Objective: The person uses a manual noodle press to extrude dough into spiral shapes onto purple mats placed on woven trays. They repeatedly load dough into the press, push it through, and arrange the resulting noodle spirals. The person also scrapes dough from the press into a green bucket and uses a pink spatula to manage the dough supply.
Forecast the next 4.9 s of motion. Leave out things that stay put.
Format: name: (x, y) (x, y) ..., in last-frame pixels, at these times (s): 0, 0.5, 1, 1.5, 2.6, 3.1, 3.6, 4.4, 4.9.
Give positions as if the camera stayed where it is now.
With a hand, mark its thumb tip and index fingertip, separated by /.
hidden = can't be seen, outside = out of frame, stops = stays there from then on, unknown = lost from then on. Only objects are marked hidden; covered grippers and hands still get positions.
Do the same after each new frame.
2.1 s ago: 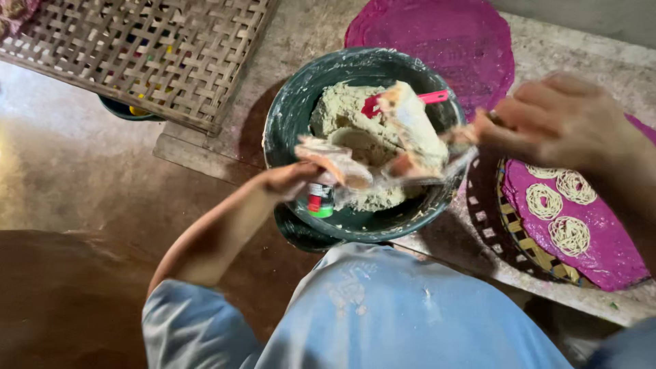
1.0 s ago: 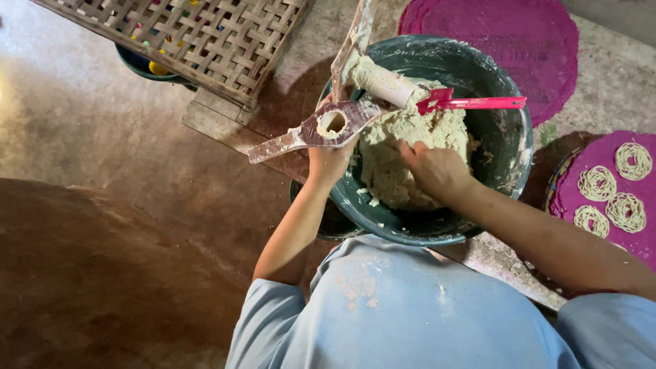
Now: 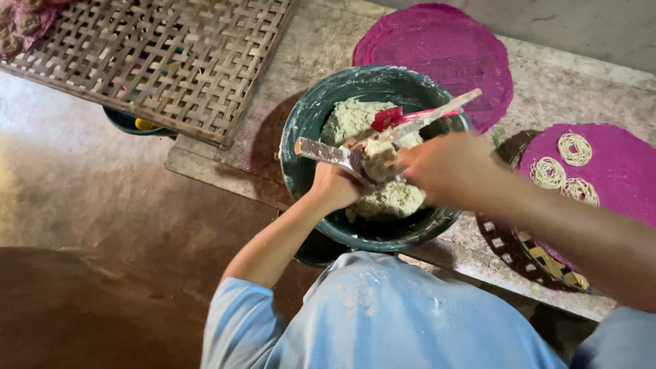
wooden noodle press handle with barrel: (354, 161) (362, 152) (347, 135) (341, 126) (325, 74) (336, 50) (546, 171) outside outside
wooden noodle press handle with plunger: (410, 125) (420, 106) (424, 94) (396, 69) outside outside outside outside outside
thin flat dough scraping stick: (368, 180) (374, 164) (382, 142) (392, 123) (366, 109) (383, 113) (453, 124) stops
left hand: (376, 172)/(374, 147) (391, 170)/(389, 117) (379, 143)/(380, 112) (375, 134)/(371, 82) (342, 55)/(330, 23) (346, 61)/(307, 20) (543, 179)/(549, 169) outside outside
right hand: (441, 183)/(424, 170) (426, 164)/(416, 156) (430, 132)/(414, 130) (451, 125)/(437, 115) (399, 122)/(390, 94) (430, 123)/(419, 102) outside outside outside

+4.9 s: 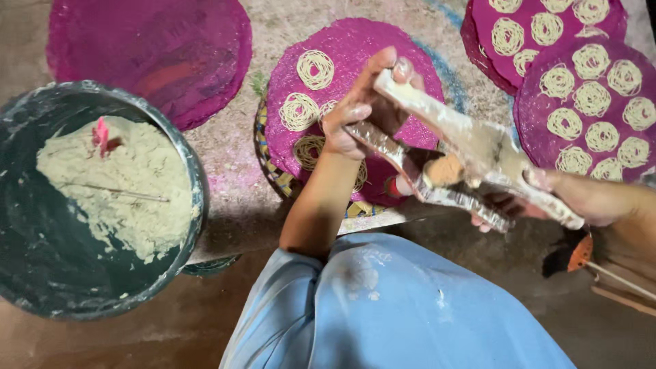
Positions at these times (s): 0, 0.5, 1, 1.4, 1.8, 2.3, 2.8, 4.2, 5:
wooden noodle press handle with barrel: (425, 176) (404, 139) (405, 133) (416, 118) (425, 103) (499, 105) (442, 119) (359, 132) (378, 109)
wooden noodle press handle with plunger: (480, 149) (439, 119) (438, 112) (452, 98) (459, 90) (569, 126) (505, 116) (386, 113) (409, 97)
round woven bamboo tray: (343, 125) (343, 125) (343, 125) (343, 125) (343, 125) (350, 115) (350, 95) stops
round magenta mat with noodle spirals: (354, 111) (354, 111) (354, 111) (354, 111) (354, 111) (354, 111) (369, 96) (359, 94) (359, 94)
left hand: (359, 111)/(385, 67) (329, 76)/(342, 56) (325, 58)/(344, 47) (344, 35)/(384, 25) (390, 120)/(384, 94) (310, 187)/(274, 159) (265, 112)/(243, 95) (280, 60)/(298, 62) (325, 148)/(318, 106)
right hand: (527, 174)/(509, 197) (479, 141)/(475, 172) (487, 137)/(482, 164) (496, 126)/(475, 152) (500, 129)/(478, 145) (563, 171)/(497, 147) (505, 153)/(476, 163) (429, 136)/(433, 164) (450, 124)/(435, 147)

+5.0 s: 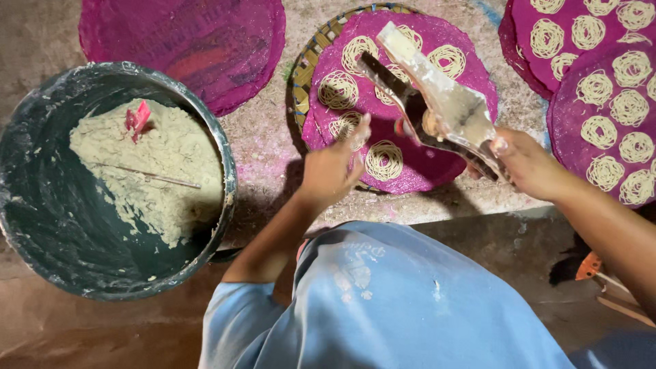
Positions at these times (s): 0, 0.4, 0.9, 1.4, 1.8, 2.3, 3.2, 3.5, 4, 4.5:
wooden noodle press handle with barrel: (420, 118) (425, 121) (429, 93) (428, 83) (432, 84) (447, 105) (462, 68) (473, 55) (500, 52) (462, 130)
wooden noodle press handle with plunger: (454, 108) (453, 99) (452, 75) (455, 64) (456, 72) (475, 90) (485, 59) (499, 44) (522, 43) (485, 116)
left hand: (367, 154)/(364, 112) (348, 29)/(376, 28) (361, 7)/(376, 18) outside (396, 55)/(410, 74) (385, 35)/(400, 14) outside outside (453, 61)/(443, 38) (401, 33)/(425, 54)
right hand: (497, 138)/(474, 159) (490, 127)/(481, 160) (487, 103)/(487, 137) (493, 95)/(488, 112) (488, 102)/(481, 125) (514, 117)/(496, 146) (515, 79)/(508, 108) (532, 71)/(532, 73) (550, 74)/(535, 84) (520, 142)/(508, 142)

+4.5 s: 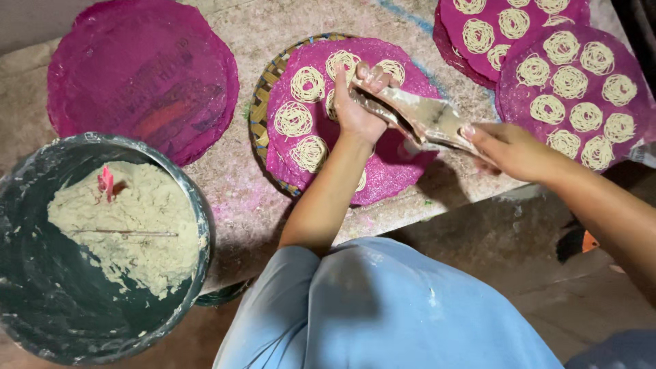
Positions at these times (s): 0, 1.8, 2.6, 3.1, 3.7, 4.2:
wooden noodle press handle with barrel: (413, 133) (390, 170) (77, 347) (28, 322) outside outside
wooden noodle press handle with plunger: (430, 117) (400, 144) (226, 344) outside outside outside
thin flat dough scraping stick: (128, 233) (128, 233) (128, 233) (112, 241) (94, 250) (139, 268)
left hand: (336, 59)/(360, 73) (378, 166)/(393, 146) outside/(154, 358) (67, 312)/(64, 300) outside outside
right hand: (468, 134)/(461, 136) (460, 187)/(453, 154) (252, 306)/(255, 276) (92, 231)/(70, 212) (124, 246)/(101, 243) (150, 262)/(143, 258)

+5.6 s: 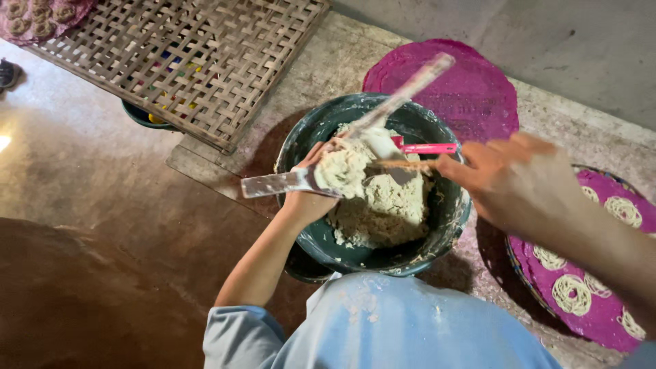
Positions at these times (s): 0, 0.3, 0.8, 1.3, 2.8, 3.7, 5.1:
wooden noodle press handle with barrel: (326, 178) (353, 183) (348, 182) (338, 177) (313, 159) (606, 344) outside
wooden noodle press handle with plunger: (384, 110) (416, 142) (414, 137) (397, 117) (316, 91) outside outside
thin flat dough scraping stick: (395, 164) (388, 171) (378, 182) (375, 178) (412, 185) (374, 220) (374, 220)
round magenta mat with noodle spirals: (594, 258) (594, 258) (594, 258) (594, 258) (594, 258) (594, 258) (576, 261)
left hand: (346, 178)/(349, 151) (372, 196)/(374, 167) (364, 193)/(366, 158) (357, 180)/(359, 140) (317, 138)/(295, 112) (596, 347)/(600, 325) (538, 208)/(525, 194)
right hand: (478, 176)/(448, 165) (415, 191)/(394, 184) (420, 194)/(393, 184) (428, 178)/(396, 168) (418, 197)/(409, 182) outside outside

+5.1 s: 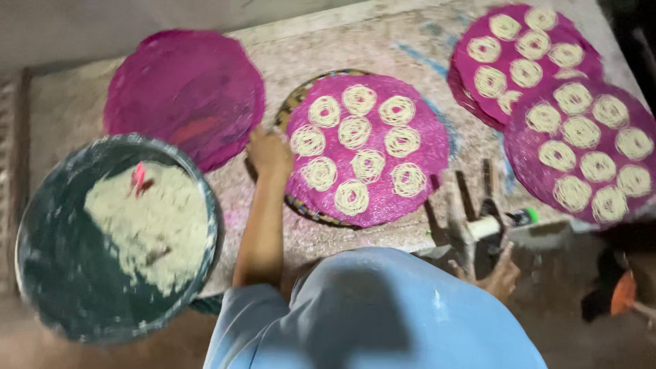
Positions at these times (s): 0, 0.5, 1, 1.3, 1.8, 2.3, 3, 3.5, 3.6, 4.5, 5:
wooden noodle press handle with barrel: (494, 222) (477, 202) (479, 186) (479, 186) (479, 186) (479, 186) (465, 188) (464, 206) (463, 206) (483, 168) (317, 203)
wooden noodle press handle with plunger: (461, 230) (438, 226) (435, 221) (435, 221) (435, 221) (435, 221) (429, 219) (438, 219) (439, 217) (528, 161) (397, 172)
round magenta mat with noodle spirals: (366, 149) (359, 153) (361, 152) (363, 153) (376, 144) (476, 31) (454, 50) stops
round purple mat with faded print: (184, 100) (184, 100) (184, 100) (184, 100) (184, 100) (184, 100) (182, 100) (273, 99) (321, 107) (346, 147) (346, 147)
left hand: (287, 139)/(274, 133) (282, 150)/(272, 149) (288, 154)/(276, 151) (290, 157)/(276, 154) (306, 128)/(304, 123) (403, 6)/(398, 1) (227, 122)/(216, 115) (319, 125)/(305, 111) (360, 159)/(355, 138) (387, 197)/(380, 160) (252, 162)/(265, 116)
right hand: (453, 262)/(515, 236) (441, 252)/(484, 220) (433, 133)/(442, 120) (422, 128)/(436, 116) (440, 106)/(441, 101) outside (440, 233)/(481, 183) (441, 261)/(482, 219) (443, 259)/(489, 217) (512, 240)/(508, 210) (450, 188)/(425, 202)

